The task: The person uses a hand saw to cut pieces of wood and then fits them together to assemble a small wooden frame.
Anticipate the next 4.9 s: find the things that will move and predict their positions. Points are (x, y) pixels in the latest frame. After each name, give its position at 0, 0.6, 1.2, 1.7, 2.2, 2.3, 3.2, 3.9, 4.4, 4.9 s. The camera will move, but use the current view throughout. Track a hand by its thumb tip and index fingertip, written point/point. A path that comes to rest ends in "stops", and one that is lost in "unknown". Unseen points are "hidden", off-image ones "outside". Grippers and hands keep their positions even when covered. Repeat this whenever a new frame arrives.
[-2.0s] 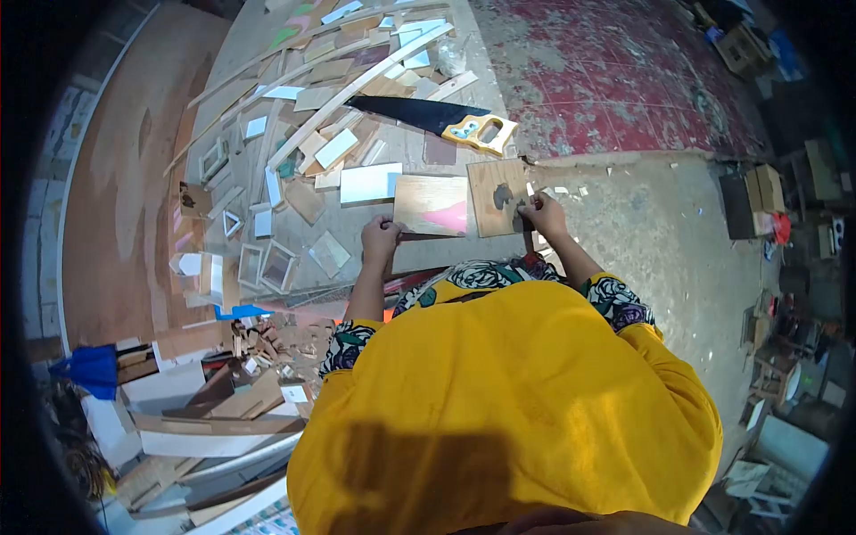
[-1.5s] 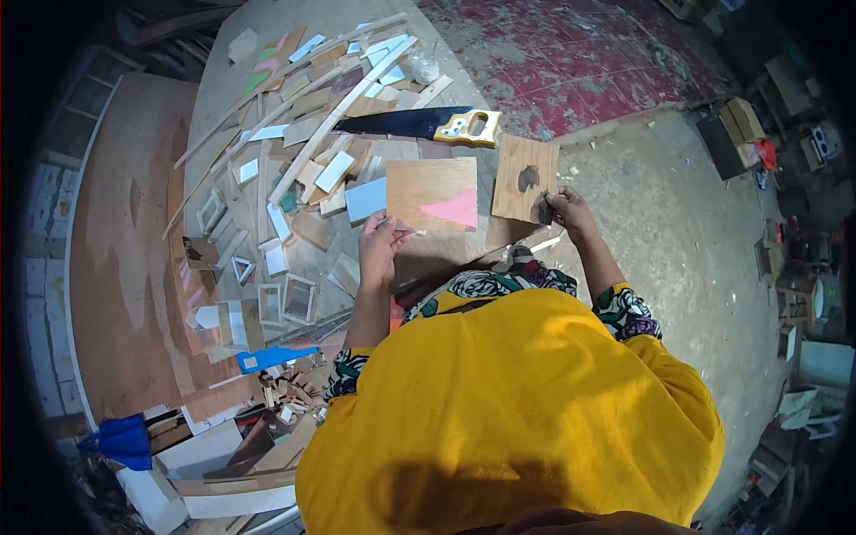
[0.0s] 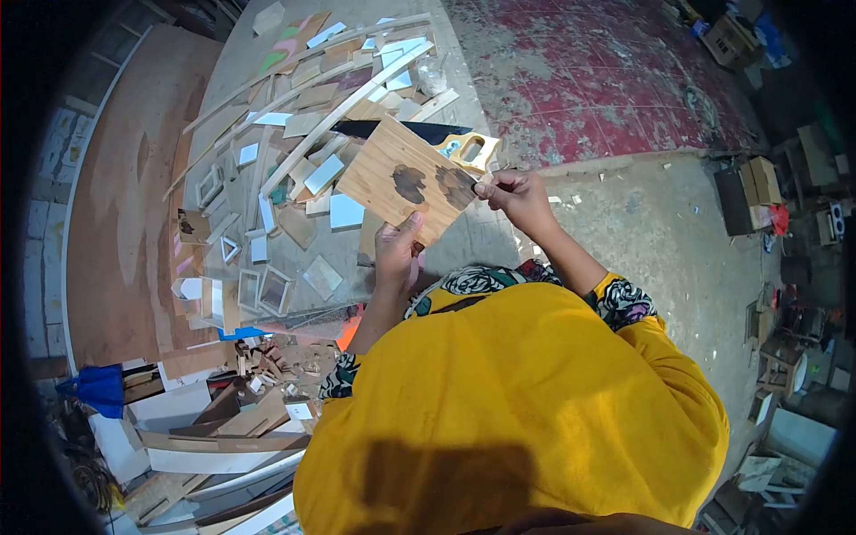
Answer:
plywood piece with dark stains: (407, 181) (405, 181) (414, 189) (395, 209) (412, 226) (413, 227) (442, 197) (456, 198) (431, 208) (427, 203)
left hand: (416, 215)/(419, 203) (417, 216)/(419, 207) (417, 221)/(419, 210) (405, 236)/(407, 228) (420, 247)/(420, 239) (422, 250)/(422, 245) (369, 273)/(350, 265) (350, 267)/(350, 262) (357, 279)/(362, 278) (349, 263)/(344, 249)
right hand: (478, 187)/(487, 201) (477, 183)/(484, 184) (494, 189)/(488, 197) (475, 177)/(470, 181) (451, 205)/(449, 207) (449, 218)/(446, 218) (455, 169)/(449, 166) (489, 188)/(484, 184) (414, 193)/(412, 195) (390, 208)/(391, 217)

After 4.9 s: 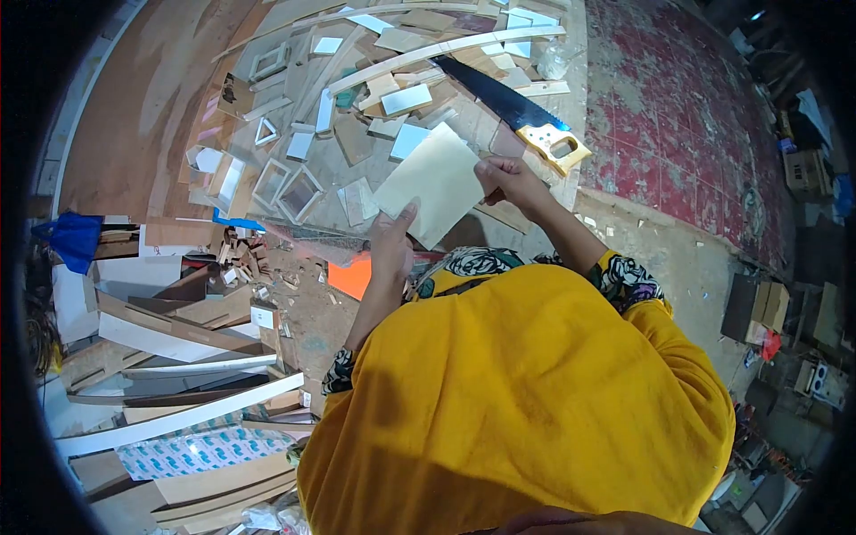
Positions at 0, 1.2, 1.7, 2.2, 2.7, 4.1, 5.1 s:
plywood piece with pink paint patch: (432, 185) (395, 186) (402, 187) (430, 179) (456, 185) (526, 246) (554, 235)
hand saw with yellow handle: (515, 111) (515, 111) (515, 111) (515, 111) (515, 111) (627, 232) (601, 305)
left hand: (412, 204)/(409, 187) (371, 207)/(376, 192) (361, 211)/(329, 192) (408, 196)/(403, 186) (431, 196)/(429, 187) (505, 243)/(508, 238) (554, 275)/(575, 240)
right hand: (479, 168)/(473, 177) (467, 194)/(465, 158) (462, 188)/(461, 181) (484, 192)/(475, 177) (551, 177)/(547, 154) (623, 298)/(628, 296) (595, 343)/(595, 345)

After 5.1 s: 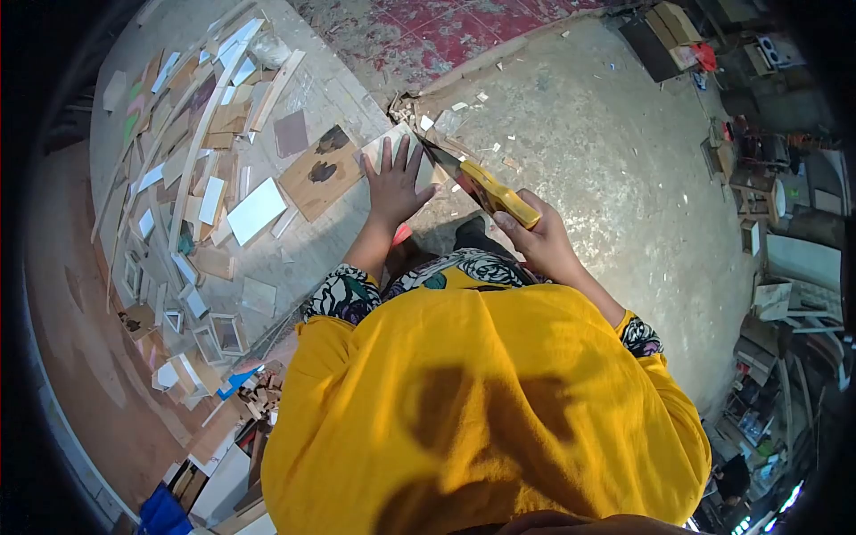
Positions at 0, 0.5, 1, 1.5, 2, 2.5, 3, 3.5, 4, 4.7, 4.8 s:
hand saw with yellow handle: (468, 178) (444, 162) (453, 168) (443, 158) (444, 167) (447, 172) (439, 170) (444, 161) (440, 159) (433, 163) (435, 156)
right hand: (498, 216)/(505, 215) (461, 197)/(474, 193) (479, 206)/(490, 204) (459, 189)/(466, 188) (459, 201)/(470, 198) (459, 201)/(472, 199) (443, 191)/(450, 189) (461, 180)/(465, 180) (453, 187)/(463, 186) (439, 182)/(447, 183) (436, 176)/(442, 177)

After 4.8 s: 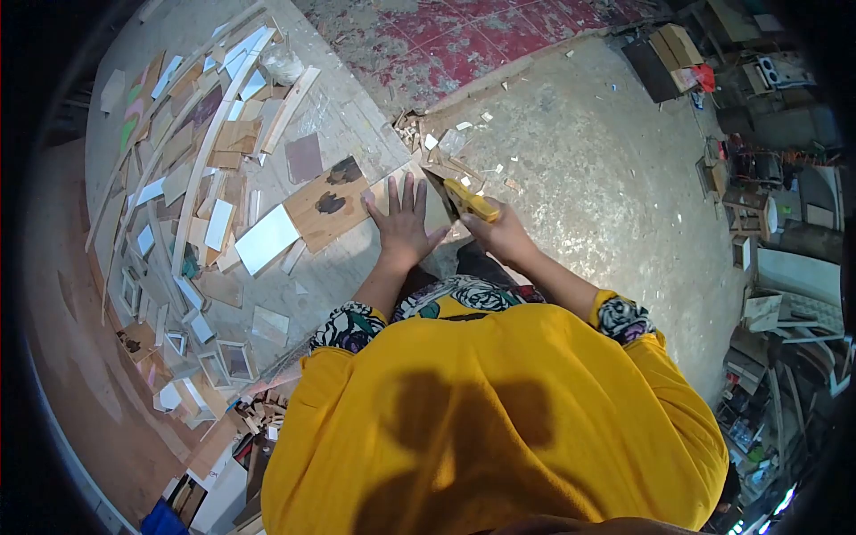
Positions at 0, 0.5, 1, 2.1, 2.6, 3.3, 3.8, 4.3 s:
plywood piece with pink paint patch: (408, 199) (408, 199) (411, 201) (383, 259) (339, 319) (367, 256) (340, 243) (315, 244)
hand saw with yellow handle: (457, 194) (452, 197) (470, 219) (435, 193) (356, 182) stops
left hand: (442, 230)/(421, 183) (446, 229)/(422, 181) (447, 232)/(424, 182) (355, 266)/(353, 245) (306, 334)/(301, 306) (332, 276)/(326, 255) (324, 276)/(324, 258) (316, 267)/(312, 229)
right hand: (462, 219)/(466, 218) (456, 223)/(462, 220) (476, 240)/(476, 240) (471, 274)/(483, 265) (387, 198)/(384, 190) (297, 250)/(307, 254) (301, 162)/(281, 162) (359, 249)/(336, 232)

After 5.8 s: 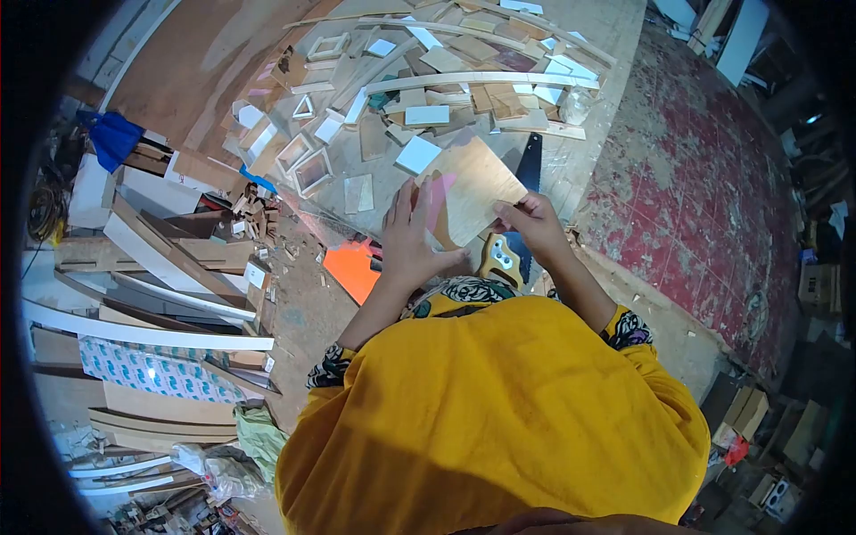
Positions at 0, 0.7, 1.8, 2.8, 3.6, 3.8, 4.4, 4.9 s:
plywood piece with pink paint patch: (471, 187) (412, 189) (537, 196) (476, 152) (488, 150) (487, 154) (480, 137) (465, 149)
left hand: (462, 252)/(428, 180) (341, 228)/(326, 190) (377, 234)/(380, 218) (376, 241)/(375, 224) (375, 238)/(376, 224) (377, 237)/(378, 223) (374, 241)/(373, 227) (379, 232)/(379, 219)
right hand: (497, 206)/(491, 204) (451, 198)/(450, 193) (552, 224)/(555, 219) (517, 173)/(531, 157) (530, 157)/(531, 157) (529, 164)/(535, 162) (507, 152)/(506, 137) (496, 148)/(494, 147)

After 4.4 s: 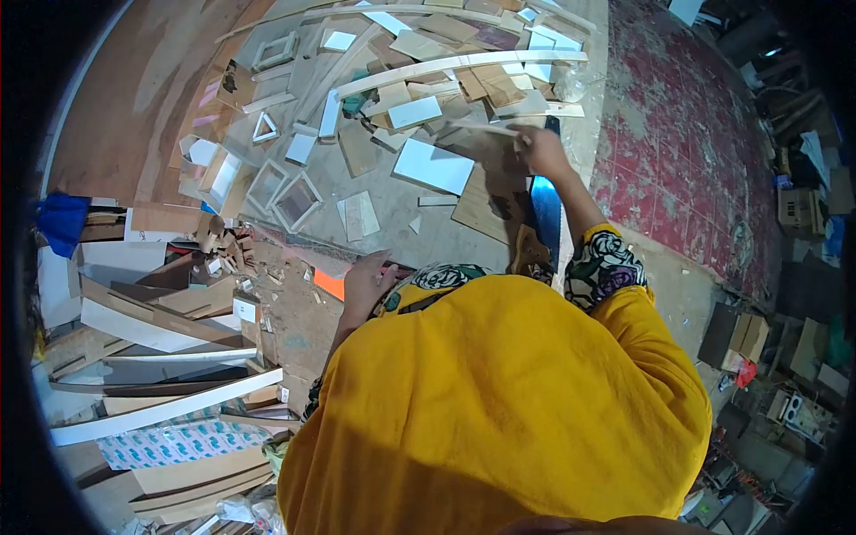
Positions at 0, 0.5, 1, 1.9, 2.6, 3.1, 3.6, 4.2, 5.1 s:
plywood piece with pink paint patch: (484, 131) (475, 150) (424, 212) (410, 214) (385, 217) (403, 218) (453, 187) (463, 168) (487, 146)
plywood piece with dark stains: (488, 203) (488, 203) (488, 203) (488, 203) (487, 198) (476, 133) (518, 147) (473, 123) (420, 167)
left hand: (394, 269)/(388, 253) (401, 260)/(394, 243) (378, 242)/(386, 238) (367, 242)/(373, 238) (350, 246)/(352, 244) (363, 242)/(366, 239) (413, 195)/(418, 194) (435, 136)/(451, 137) (391, 194)/(397, 190)
right hand: (517, 145)/(512, 128) (512, 145)/(506, 144) (447, 186)/(443, 174) (469, 191)/(455, 194) (504, 184)/(507, 164) (501, 128)/(503, 131) (542, 156)/(542, 156) (500, 159)/(496, 153) (483, 163)/(476, 158)

